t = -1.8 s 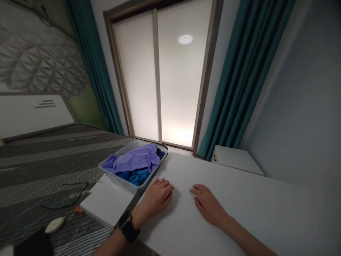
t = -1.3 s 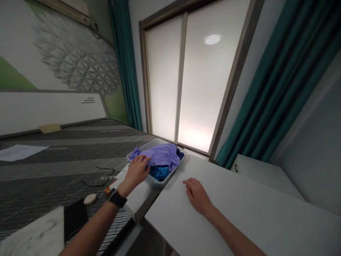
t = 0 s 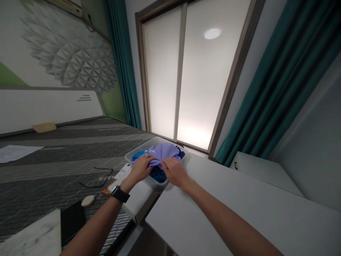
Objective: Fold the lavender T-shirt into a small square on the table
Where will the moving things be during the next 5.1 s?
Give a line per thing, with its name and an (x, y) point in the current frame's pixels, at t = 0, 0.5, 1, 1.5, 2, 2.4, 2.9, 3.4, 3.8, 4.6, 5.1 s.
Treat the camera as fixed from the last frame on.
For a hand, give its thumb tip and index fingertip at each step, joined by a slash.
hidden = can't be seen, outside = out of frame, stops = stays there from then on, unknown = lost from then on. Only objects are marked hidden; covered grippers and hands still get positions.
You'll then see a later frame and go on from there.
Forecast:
lavender T-shirt: (163, 153) (164, 160) (163, 161) (165, 164) (169, 169) (187, 178) (199, 191) (239, 210) (255, 224) (247, 219) (247, 220)
left hand: (151, 165)/(158, 160) (157, 177)/(166, 156) (161, 169)/(164, 168) (165, 174)/(169, 170) (165, 169)/(168, 162) (185, 165)/(187, 165) (198, 191)/(201, 173) (240, 192)/(238, 185) (248, 200)/(246, 193) (227, 185)/(226, 174) (228, 183)/(230, 185)
right hand: (162, 164)/(161, 165) (171, 166)/(164, 159) (165, 180)/(163, 164) (169, 178)/(160, 164) (177, 170)/(168, 156) (202, 170)/(190, 156) (209, 191)/(200, 171) (251, 203)/(242, 192) (272, 201)/(262, 202) (261, 217)/(254, 204) (289, 212)/(276, 210)

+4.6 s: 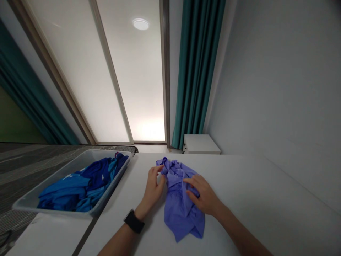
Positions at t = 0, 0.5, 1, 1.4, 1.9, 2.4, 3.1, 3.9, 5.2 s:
lavender T-shirt: (180, 198) (183, 197) (182, 195) (178, 191) (177, 179) (179, 176) (172, 171) (176, 167) (178, 147)
left hand: (164, 176)/(163, 166) (164, 174)/(167, 174) (161, 171)/(164, 170) (156, 171)/(157, 162) (153, 167)/(155, 170) (170, 187)/(170, 188) (161, 175)/(156, 165) (177, 194)/(176, 175) (157, 147)/(160, 143)
right hand: (187, 191)/(183, 182) (204, 174)/(199, 177) (192, 183)/(189, 179) (180, 207)/(178, 185) (188, 194)/(181, 172) (208, 176)/(202, 170) (188, 199)/(179, 193) (197, 178)/(191, 171) (200, 145)/(197, 140)

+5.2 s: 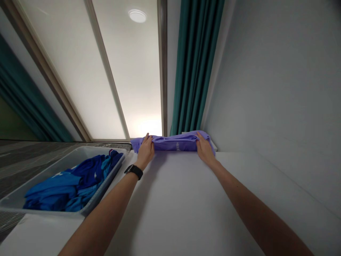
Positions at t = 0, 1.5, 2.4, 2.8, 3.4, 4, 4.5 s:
lavender T-shirt: (175, 144) (178, 172) (179, 172) (178, 172) (179, 172) (178, 174) (178, 182)
left hand: (153, 143)/(156, 140) (167, 186)/(168, 174) (168, 202)/(169, 198) (163, 194)/(166, 192) (164, 185)/(168, 172) (168, 194)/(169, 179) (167, 199)/(169, 182)
right hand: (197, 141)/(193, 137) (193, 177)/(188, 169) (204, 195)/(200, 202) (207, 204)/(199, 205) (206, 192)/(194, 187) (191, 191)/(187, 179) (193, 195)/(187, 182)

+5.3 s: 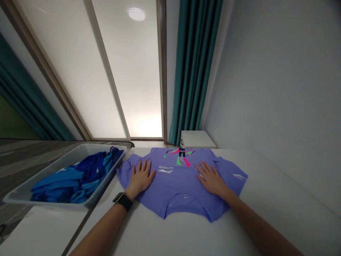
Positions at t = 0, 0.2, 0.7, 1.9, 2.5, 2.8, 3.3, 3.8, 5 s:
lavender T-shirt: (181, 178) (178, 180) (180, 181) (177, 179) (182, 183) (180, 180) (183, 174) (180, 190) (181, 187)
left hand: (154, 171)/(151, 162) (151, 174)/(147, 164) (147, 169)/(144, 162) (145, 171)/(141, 162) (148, 173)/(144, 165) (152, 168)/(150, 159) (156, 165)/(151, 156) (152, 174)/(147, 163) (146, 156)/(148, 152)
right hand: (198, 176)/(196, 166) (194, 176)/(191, 166) (196, 176)/(194, 166) (205, 175)/(203, 166) (214, 177)/(215, 168) (205, 170)/(204, 162) (209, 164)/(212, 157) (208, 180)/(210, 168) (206, 166)/(207, 159)

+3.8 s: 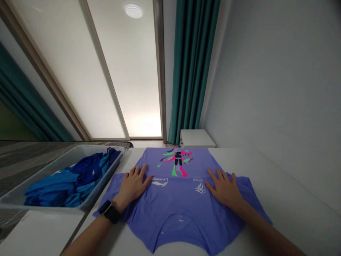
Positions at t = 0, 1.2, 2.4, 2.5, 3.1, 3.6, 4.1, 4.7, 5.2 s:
lavender T-shirt: (179, 191) (180, 187) (182, 182) (183, 181) (183, 180) (184, 179) (184, 180) (180, 184) (180, 183)
left hand: (150, 175)/(145, 163) (144, 155)/(146, 152) (144, 156)/(147, 152) (143, 156)/(147, 152) (148, 153)/(148, 155) (148, 161)/(150, 155) (137, 164)/(143, 157) (146, 157)/(145, 159) (144, 163)/(141, 165)
right hand: (207, 179)/(209, 168) (206, 165)/(206, 158) (151, 158)/(151, 152) (152, 157)/(151, 153) (157, 151)/(154, 152) (158, 155)/(156, 150) (157, 160)/(156, 153) (210, 160)/(212, 157) (211, 159)/(210, 157)

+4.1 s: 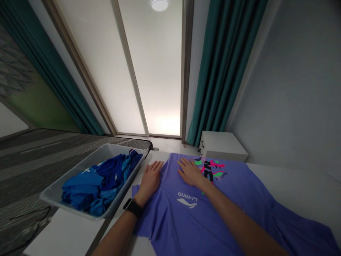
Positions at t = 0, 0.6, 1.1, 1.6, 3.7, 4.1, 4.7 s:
lavender T-shirt: (213, 202) (208, 207) (207, 205) (209, 166) (209, 173) (203, 173) (207, 174)
left hand: (158, 172)/(164, 164) (168, 165)/(166, 167) (166, 172)/(162, 173) (170, 161)/(166, 163) (173, 153)/(177, 145) (161, 158)/(163, 151) (163, 170)/(165, 168)
right hand: (179, 169)/(178, 161) (251, 182)/(254, 177) (253, 181)/(250, 177) (256, 180)/(247, 178) (257, 183)/(242, 176) (253, 172)/(240, 163) (257, 189)/(248, 183)

